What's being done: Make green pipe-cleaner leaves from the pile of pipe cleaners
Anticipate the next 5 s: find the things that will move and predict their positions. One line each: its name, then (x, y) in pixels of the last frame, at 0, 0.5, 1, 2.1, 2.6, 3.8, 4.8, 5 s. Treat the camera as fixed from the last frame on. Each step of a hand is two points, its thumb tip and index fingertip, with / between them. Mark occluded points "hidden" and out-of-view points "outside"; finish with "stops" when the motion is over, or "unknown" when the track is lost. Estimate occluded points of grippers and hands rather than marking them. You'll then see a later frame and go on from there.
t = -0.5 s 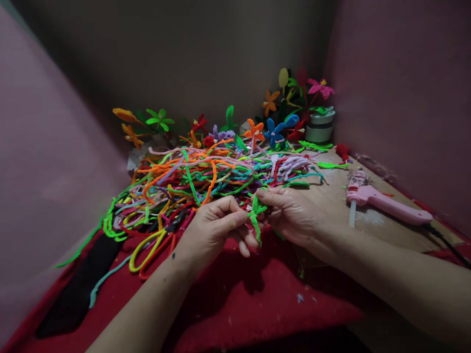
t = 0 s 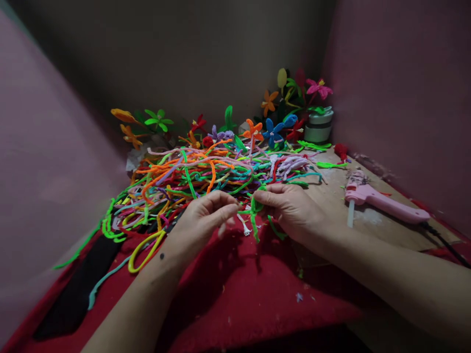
green pipe-cleaner leaf: (255, 209) (251, 216) (247, 201) (243, 222) (242, 224) (230, 198) (243, 193) (239, 197)
left hand: (242, 210)/(239, 212) (254, 225)/(244, 233) (250, 213)/(241, 225) (245, 214)/(245, 224) (244, 216)/(243, 226) (212, 189)/(214, 197) (234, 204)/(233, 213) (241, 211)/(236, 212)
right hand: (253, 196)/(260, 204) (248, 201)/(256, 213) (247, 208)/(249, 218) (242, 231)/(253, 245) (240, 238)/(248, 243) (224, 209)/(236, 214) (238, 199)/(239, 207) (236, 205)/(241, 212)

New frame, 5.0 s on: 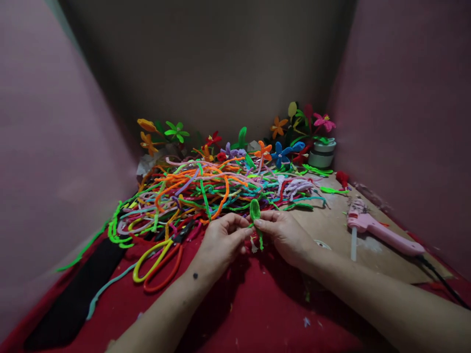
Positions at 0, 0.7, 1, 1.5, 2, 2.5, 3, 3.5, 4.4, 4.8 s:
green pipe-cleaner leaf: (255, 215) (253, 223) (251, 230) (249, 229) (249, 231) (255, 222) (261, 212) (264, 211) (261, 218) (263, 217)
left hand: (257, 228)/(250, 229) (250, 229)/(249, 230) (247, 236)/(247, 241) (254, 232)/(253, 237) (254, 234)/(253, 239) (253, 234)/(246, 241) (260, 230)/(254, 236) (262, 229)/(257, 231) (252, 226)/(250, 226) (251, 231)/(258, 231)
right hand: (253, 222)/(255, 229) (252, 234)/(260, 240) (253, 241)/(258, 243) (249, 244)/(251, 247) (250, 249)/(251, 252) (253, 230)/(263, 238) (256, 220)/(259, 222) (257, 218)/(262, 223) (255, 224)/(258, 234) (255, 224)/(262, 231)

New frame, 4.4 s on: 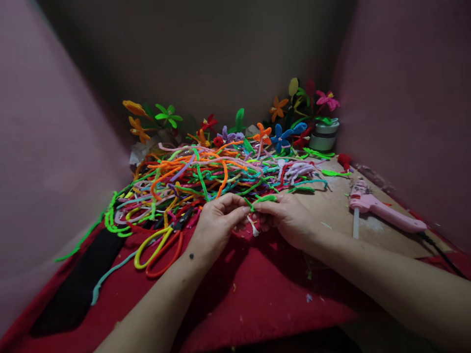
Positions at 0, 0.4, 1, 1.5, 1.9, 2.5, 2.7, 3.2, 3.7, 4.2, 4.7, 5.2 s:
green pipe-cleaner leaf: (261, 201) (264, 200) (261, 204) (262, 197) (256, 212) (256, 194) (257, 194) (249, 203) (246, 204) (297, 177) (296, 186) (296, 186)
left hand: (253, 209)/(250, 210) (251, 214)/(259, 215) (254, 216)/(250, 228) (241, 198)/(243, 201) (245, 211)/(257, 232) (252, 211)/(249, 225) (255, 209)/(252, 223) (253, 209)/(257, 210) (253, 210)/(255, 218) (295, 179)/(289, 184) (250, 169)/(251, 167) (195, 189)/(194, 190)
right hand: (255, 207)/(259, 217) (255, 208)/(263, 215) (257, 210)/(263, 220) (257, 202)/(264, 212) (257, 214)/(252, 221) (257, 203)/(259, 213) (255, 207)/(260, 216) (251, 218)/(254, 226) (253, 223)/(256, 228) (242, 256)/(247, 265) (240, 282)/(246, 289) (239, 278)/(248, 290)

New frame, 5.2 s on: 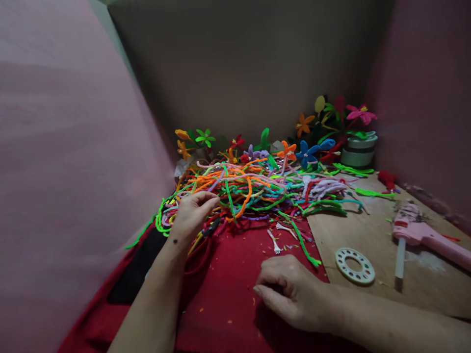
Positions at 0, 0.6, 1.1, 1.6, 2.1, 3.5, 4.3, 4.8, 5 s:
green pipe cleaner: (228, 194) (218, 189) (221, 193) (197, 173) (303, 210) (251, 151) (222, 172) stops
green pipe cleaner: (266, 208) (266, 208) (266, 208) (266, 208) (266, 208) (266, 208) (266, 208) (270, 213) (309, 194)
left hand: (224, 202)/(223, 202) (221, 195)/(218, 197) (242, 205)/(237, 208) (197, 183)/(194, 182) (277, 218)/(274, 223) (221, 169)/(220, 172) (257, 210)/(258, 212) (255, 217)/(260, 219) (250, 210)/(254, 212)
right hand: (258, 290)/(266, 304) (258, 288)/(267, 301) (270, 231)/(265, 243) (274, 225)/(271, 235) (272, 227)/(271, 238) (260, 267)/(284, 283) (263, 252)/(275, 268) (297, 201)/(286, 215) (354, 165)/(343, 194)

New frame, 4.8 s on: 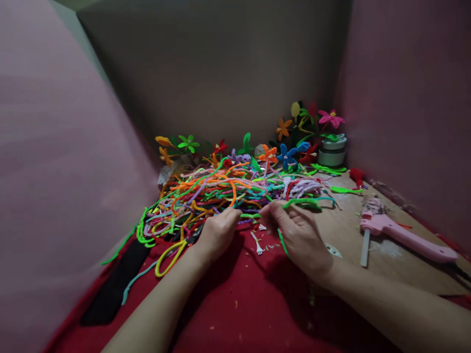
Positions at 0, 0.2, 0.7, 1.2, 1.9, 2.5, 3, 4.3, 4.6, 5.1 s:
green pipe cleaner: (255, 216) (289, 194) (259, 203) (245, 211) (240, 206) (230, 209) (242, 221) (242, 213) (241, 214) (235, 226)
left hand: (237, 221)/(243, 223) (232, 214)/(236, 216) (224, 200)/(235, 197) (195, 199)/(200, 195) (170, 193)/(176, 191) (171, 197)/(179, 196) (221, 205)/(232, 205) (248, 226)/(244, 236) (245, 222)/(241, 233) (220, 208)/(218, 215)
right hand: (270, 203)/(262, 217) (312, 169)/(305, 195) (293, 177)/(292, 194) (282, 180)/(274, 180) (290, 178)/(271, 178) (244, 228)/(238, 219) (259, 211)/(258, 211) (246, 237)/(240, 250) (246, 239)/(245, 246) (239, 252)/(247, 256)

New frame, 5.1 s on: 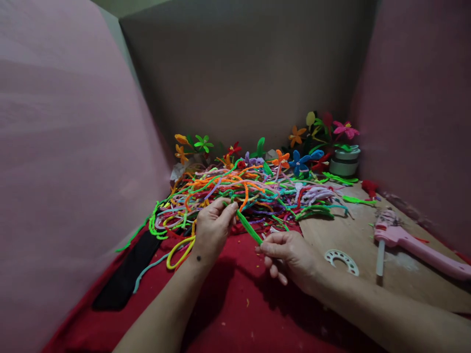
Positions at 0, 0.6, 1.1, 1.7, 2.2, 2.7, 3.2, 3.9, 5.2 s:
green pipe cleaner: (247, 226) (256, 215) (252, 217) (260, 226) (260, 225) (265, 229) (266, 231) (259, 246) (269, 225)
left hand: (239, 204)/(236, 211) (265, 230)/(264, 232) (258, 218)/(251, 231) (266, 224)/(259, 236) (265, 224)/(255, 239) (263, 231)/(264, 231) (260, 231)/(265, 229) (268, 244)/(256, 249) (261, 234)/(267, 232)
right hand: (257, 248)/(262, 254) (268, 232)/(268, 244) (261, 240)/(268, 249) (265, 243)/(268, 249) (266, 241)/(273, 249) (267, 239)/(272, 245) (268, 241)/(271, 243) (275, 246)/(271, 255) (272, 237)/(270, 243)

